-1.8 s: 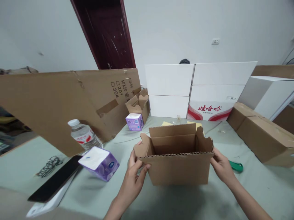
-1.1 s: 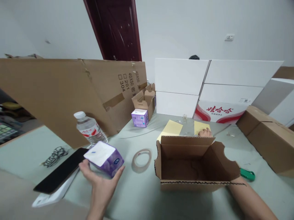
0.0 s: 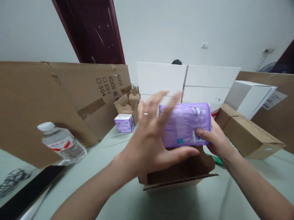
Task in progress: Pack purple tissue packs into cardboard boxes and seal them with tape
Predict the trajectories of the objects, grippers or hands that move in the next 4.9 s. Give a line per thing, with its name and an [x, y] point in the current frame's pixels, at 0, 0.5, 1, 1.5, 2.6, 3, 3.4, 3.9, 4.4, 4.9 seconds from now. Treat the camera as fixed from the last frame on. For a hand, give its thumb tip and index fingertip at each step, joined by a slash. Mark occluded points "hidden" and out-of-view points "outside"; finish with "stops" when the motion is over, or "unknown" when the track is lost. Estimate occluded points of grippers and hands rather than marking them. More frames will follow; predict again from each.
brown cardboard box: [177, 171] [177, 171] [177, 171] [170, 165] [179, 165] [182, 167] [181, 167] [177, 166] stops
purple tissue pack: [185, 125] [190, 139] [182, 147] [165, 164] hidden hidden hidden hidden hidden hidden
roll of clear tape: [127, 168] [127, 168] [127, 168] [127, 168] [127, 168] [129, 167] [158, 146] [171, 147] [177, 137] [170, 144]
left hand: [196, 148]/[179, 95] [174, 149]/[182, 146] [149, 162]/[140, 130] [160, 206]/[137, 153] [144, 162]/[152, 148] [117, 178]/[124, 177] [157, 165]/[163, 159] [171, 160]/[177, 160] [170, 145]/[172, 159] [163, 138]/[163, 139]
right hand: [195, 128]/[192, 109] [224, 135]/[197, 111] [199, 168]/[186, 128] [200, 172]/[190, 144] [201, 171]/[195, 154] [202, 170]/[197, 154] [198, 167]/[194, 155] [185, 153]/[181, 152] [191, 144]/[189, 146] [190, 158]/[186, 161]

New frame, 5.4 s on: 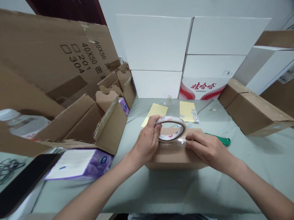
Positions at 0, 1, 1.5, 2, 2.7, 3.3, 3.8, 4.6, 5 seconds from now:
brown cardboard box: [177, 153] [177, 153] [177, 153] [177, 153] [177, 153] [177, 153] [179, 148] [162, 171] [160, 175]
roll of clear tape: [170, 129] [169, 131] [170, 129] [170, 130] [153, 123] [187, 124] [209, 119] [210, 126] [210, 129]
green utility knife: [221, 140] [221, 140] [211, 137] [219, 135] [201, 127] [231, 147] stops
left hand: [160, 123]/[162, 120] [161, 125]/[164, 120] [163, 127]/[163, 127] [163, 126]/[161, 125] [144, 118]/[146, 121] [173, 115]/[175, 124] [186, 169]/[185, 131] [134, 166]/[152, 130] [138, 153]/[150, 136]
right hand: [191, 144]/[186, 146] [184, 178]/[176, 144] [211, 134]/[208, 130] [221, 138]/[210, 130] [201, 127]/[195, 123] [217, 137]/[211, 118] [209, 114]/[209, 115] [201, 126]/[201, 122] [185, 126]/[185, 123]

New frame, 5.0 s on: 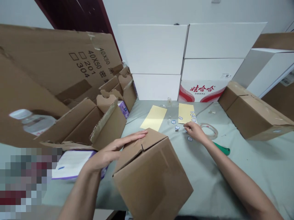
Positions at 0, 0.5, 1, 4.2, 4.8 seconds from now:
brown cardboard box: [152, 174] [145, 172] [153, 168] [241, 106] [241, 106]
green utility knife: [221, 149] [221, 149] [221, 149] [208, 143] [209, 132]
purple tissue pack: [76, 165] [76, 165] [76, 165] [105, 175] [168, 127]
small blue and white sticker: hidden hidden [183, 110] [253, 116] [253, 116]
left hand: [131, 152]/[144, 137] [135, 137]/[144, 132] [137, 131]/[143, 130] [114, 182]/[82, 173] [175, 139]/[155, 120]

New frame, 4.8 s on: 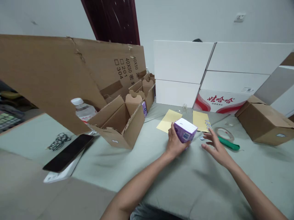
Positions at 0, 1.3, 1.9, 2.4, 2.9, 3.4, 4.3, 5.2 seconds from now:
brown cardboard box: [119, 122] [183, 155] [195, 151] [193, 147] [190, 146] [184, 145] [183, 146] [189, 139]
purple tissue pack: [185, 130] [220, 147] [197, 151] hidden hidden hidden hidden hidden
left hand: [192, 144]/[173, 122] [163, 162]/[169, 159] [165, 167]/[169, 163] [166, 145]/[163, 132] [168, 152]/[168, 142] [155, 148]/[156, 141] [212, 175]/[215, 163] [170, 153]/[175, 132]
right hand: [202, 142]/[208, 128] [244, 159]/[241, 130] [239, 137]/[237, 129] [221, 147]/[212, 143] [220, 148]/[211, 140] [212, 156]/[206, 143] [203, 125]/[190, 130] [205, 152]/[199, 142]

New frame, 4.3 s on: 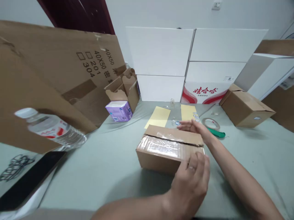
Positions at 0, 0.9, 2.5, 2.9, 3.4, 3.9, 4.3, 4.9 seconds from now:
roll of clear tape: [211, 124] [211, 124] [211, 124] [211, 125] [209, 124] [175, 138] stops
brown cardboard box: [169, 150] [182, 138] [177, 143] [187, 155] stops
left hand: [203, 172]/[205, 158] [159, 156]/[162, 132] [160, 159]/[163, 135] [171, 169]/[174, 140] [179, 162]/[177, 142] [165, 129]/[168, 139] [168, 129]/[168, 144] [168, 130]/[170, 135]
right hand: [190, 120]/[178, 127] [195, 148]/[188, 137] [184, 132]/[184, 128] [215, 124]/[217, 122] [214, 118]/[215, 121] [195, 156]/[192, 127] [191, 147]/[190, 128] [186, 152]/[191, 121]

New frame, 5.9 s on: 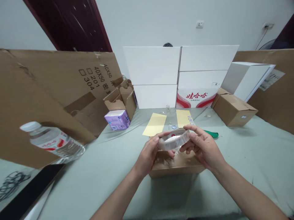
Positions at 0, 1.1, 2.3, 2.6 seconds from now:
roll of clear tape: [175, 139] [166, 134] [161, 133] [164, 133]
left hand: [159, 136]/[170, 133] [173, 148]/[181, 149] [155, 130]/[159, 131] [159, 132]/[163, 129]
right hand: [188, 132]/[183, 129] [181, 136]/[178, 135] [189, 145]/[185, 150] [186, 145]/[182, 148]

